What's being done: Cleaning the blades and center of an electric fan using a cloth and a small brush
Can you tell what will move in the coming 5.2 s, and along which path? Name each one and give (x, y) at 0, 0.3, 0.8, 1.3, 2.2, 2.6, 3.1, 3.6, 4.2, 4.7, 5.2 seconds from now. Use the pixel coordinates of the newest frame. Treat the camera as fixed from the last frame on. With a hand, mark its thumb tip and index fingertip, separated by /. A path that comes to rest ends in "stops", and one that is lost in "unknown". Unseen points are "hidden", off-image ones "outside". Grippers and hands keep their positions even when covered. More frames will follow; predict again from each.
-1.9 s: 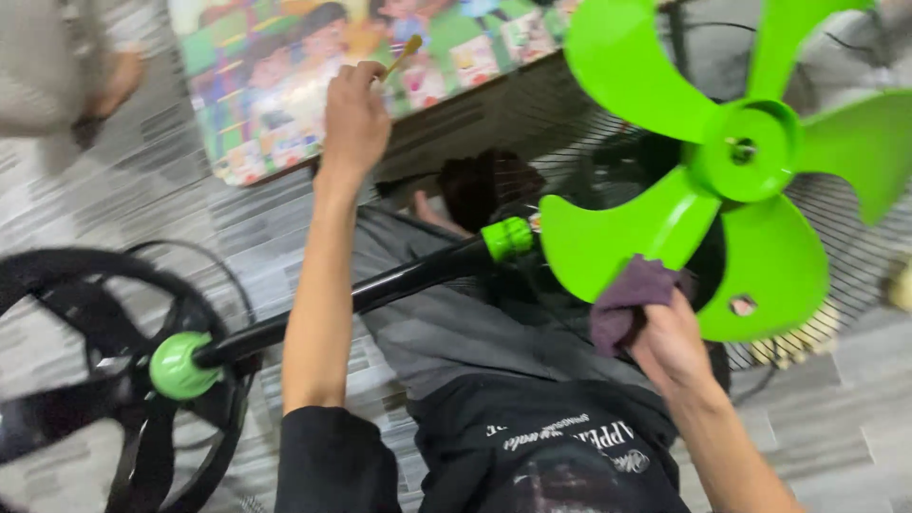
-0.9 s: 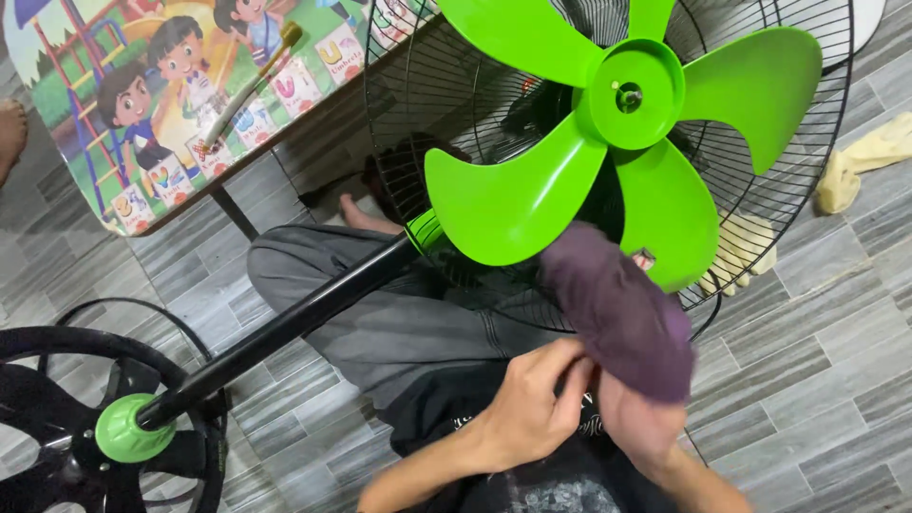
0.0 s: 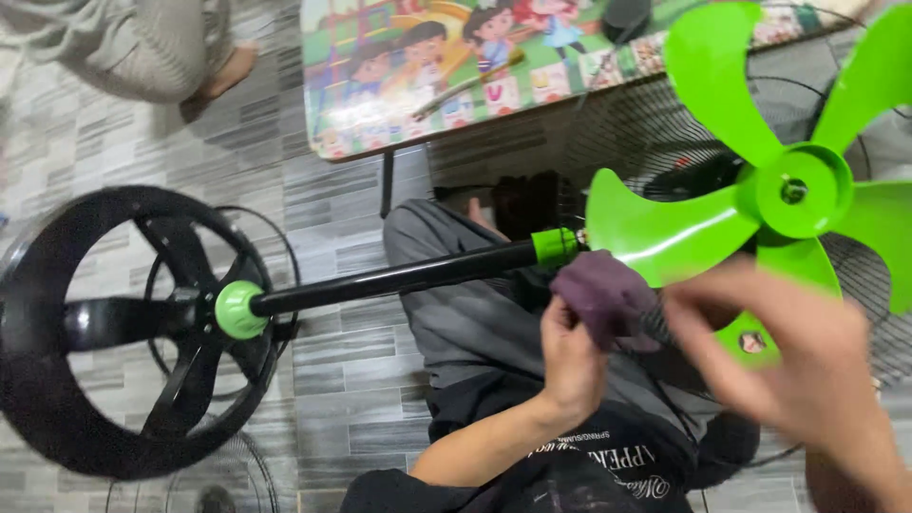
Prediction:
yellow and white toothbrush: (465, 84) (465, 84) (468, 66) (636, 88) (715, 273) (752, 279) (766, 276) (771, 276) (746, 274) (718, 272) (719, 274)
purple cloth: (606, 296) (593, 324) (573, 322) (607, 289) (612, 302) (596, 285) (638, 294) (647, 284) (651, 290) (635, 292) (636, 278)
green five-blade fan rotor: (794, 190) (794, 190) (794, 190) (794, 190) (762, 167) (757, 162) (749, 159) (742, 157) (737, 157) (716, 158) (726, 161)
left hand: (609, 304)/(606, 280) (598, 323)/(614, 308) (593, 324)/(616, 338) (645, 286)/(643, 281) (630, 314)/(644, 327) (626, 305)/(634, 294) (627, 301)/(643, 289) (648, 303)/(639, 295) (631, 337)/(648, 267) (634, 332)/(627, 258) (620, 321)/(626, 253)
right hand: (680, 316)/(681, 289) (427, 132)/(413, 86) (422, 92)/(433, 64) (628, 118)/(637, 58) (694, 297)/(700, 328) (732, 296)/(723, 325) (743, 292)/(741, 324) (748, 290)/(737, 318) (732, 295)/(722, 317) (703, 294)/(694, 313) (700, 296)/(689, 314)

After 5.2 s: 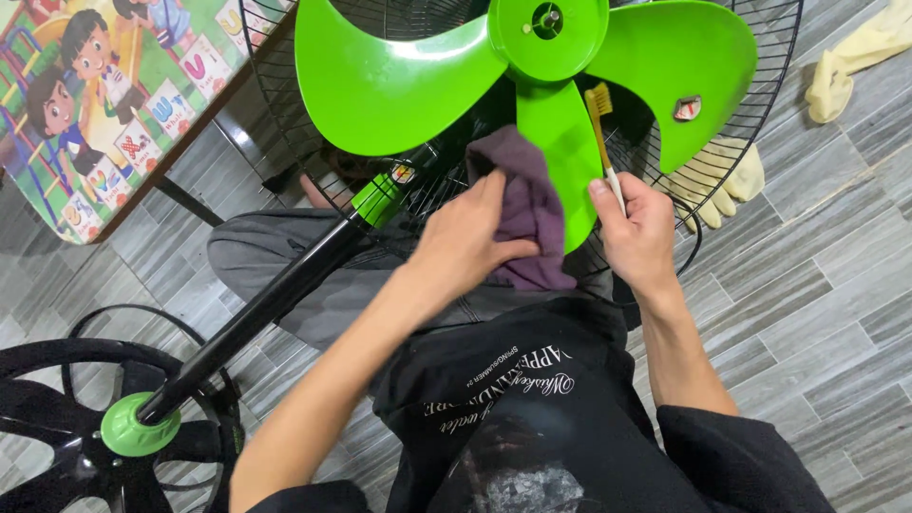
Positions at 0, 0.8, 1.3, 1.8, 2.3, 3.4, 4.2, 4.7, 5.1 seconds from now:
yellow and white toothbrush: (606, 152) (594, 151) (590, 155) (623, 161) (636, 151) (594, 182) (612, 165) (598, 178) (600, 174)
purple cloth: (524, 204) (537, 190) (516, 195) (547, 170) (565, 159) (542, 157) (533, 185) (465, 237) (489, 230)
green five-blade fan rotor: (547, 21) (563, 21) (558, 21) (556, 24) (558, 24) (558, 30) (555, 18) (567, 24) (564, 28)
left hand: (529, 257)/(503, 182) (580, 240)/(504, 143) (540, 254)/(491, 180) (569, 192)/(530, 123) (568, 225)/(594, 167) (566, 105)/(517, 111) (558, 154)/(532, 166) (450, 232)/(455, 225) (506, 269)/(470, 191)
right hand: (596, 187)/(593, 213) (585, 189)/(589, 216) (581, 189)/(590, 221) (615, 179)/(590, 211) (625, 183)/(611, 216) (571, 221)/(572, 222) (587, 210)/(582, 212) (575, 215)/(578, 217) (577, 216)/(583, 213)

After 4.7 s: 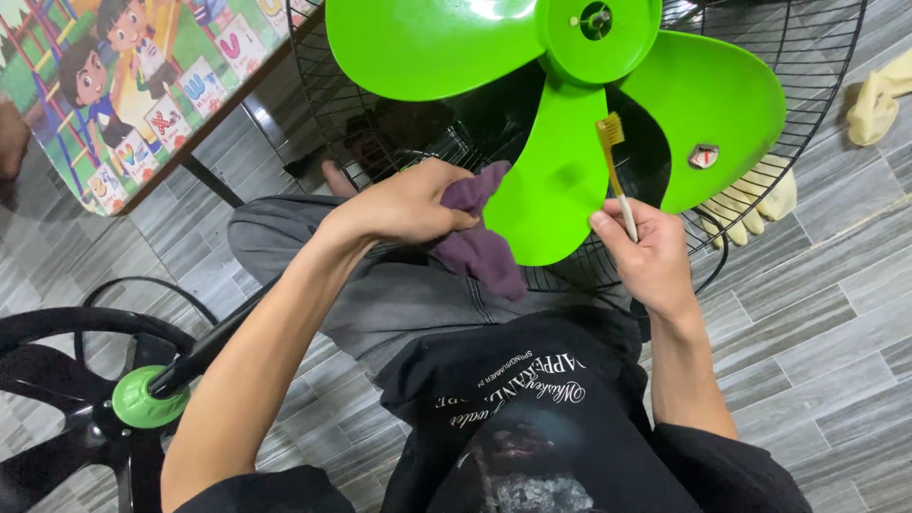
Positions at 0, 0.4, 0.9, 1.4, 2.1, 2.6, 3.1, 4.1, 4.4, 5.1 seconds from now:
yellow and white toothbrush: (617, 181) (619, 177) (630, 170) (630, 168) (630, 171) (630, 170) (635, 168) (627, 173) (623, 172) (648, 173)
purple cloth: (479, 232) (503, 227) (508, 232) (518, 223) (528, 229) (518, 194) (478, 123) (497, 201) (515, 189) (535, 169)
left hand: (464, 227)/(470, 220) (518, 267)/(487, 187) (497, 255)/(493, 192) (510, 251)/(505, 182) (556, 249)/(513, 177) (486, 204)/(469, 154) (468, 146)/(467, 115) (514, 277)/(538, 258) (568, 254)/(593, 220) (572, 200)/(595, 164)
right hand: (592, 217)/(594, 219) (593, 218)/(600, 216) (600, 210)/(602, 215) (602, 207)/(604, 215) (601, 211)/(602, 220) (605, 213)/(604, 213) (606, 206)/(605, 214) (601, 212)/(599, 221) (597, 215)/(595, 222) (630, 207)/(611, 219)

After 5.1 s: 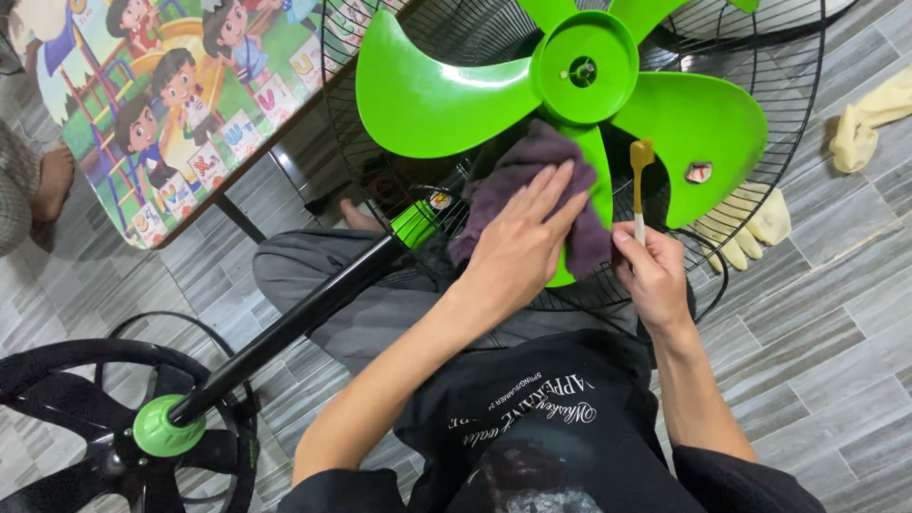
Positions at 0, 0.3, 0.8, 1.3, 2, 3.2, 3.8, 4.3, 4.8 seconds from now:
yellow and white toothbrush: (638, 201) (634, 202) (635, 202) (633, 183) (607, 89) (692, 43) (619, 97) (611, 96) (604, 95)
purple cloth: (534, 197) (557, 185) (582, 150) (538, 160) (525, 107) (521, 108) (519, 107) (521, 100) (517, 100)
green five-blade fan rotor: (581, 71) (583, 72) (598, 64) (594, 60) (599, 36) (588, 28) (598, 50) (600, 43) (592, 36)
left hand: (569, 223)/(589, 192) (561, 190)/(539, 136) (612, 132)/(570, 136) (533, 158)/(526, 158) (516, 107)/(502, 107) (511, 106)/(498, 105) (511, 97)/(497, 84) stops
right hand: (623, 232)/(607, 243) (610, 240)/(605, 244) (608, 236)/(608, 243) (667, 204)/(673, 199) (608, 69)/(673, 87) (763, 8)/(807, 50) (638, 50)/(700, 83) unknown

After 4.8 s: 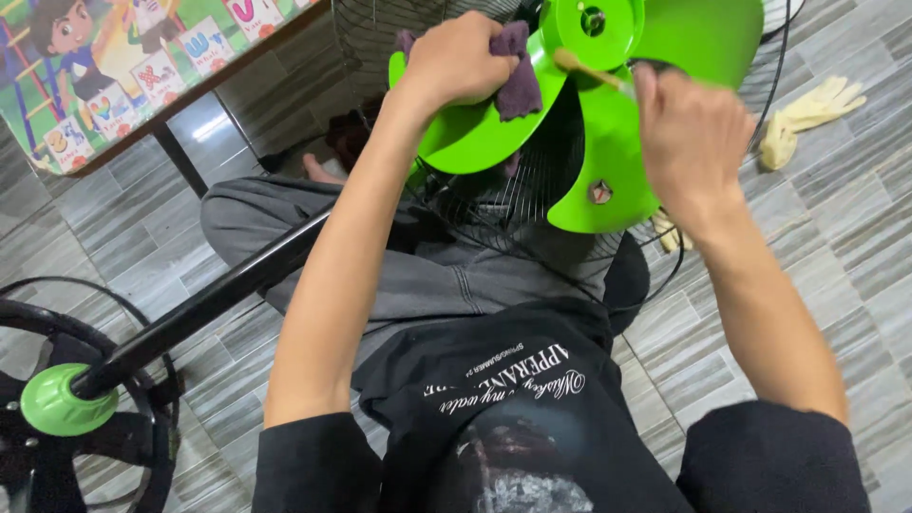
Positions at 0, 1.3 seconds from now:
yellow and white toothbrush: (601, 77) (580, 69)
purple cloth: (513, 74) (485, 77)
green five-blade fan rotor: (593, 23) (564, 39)
left hand: (504, 64)/(490, 61) (477, 67)/(470, 57)
right hand: (637, 79)/(663, 120) (606, 24)/(642, 78)

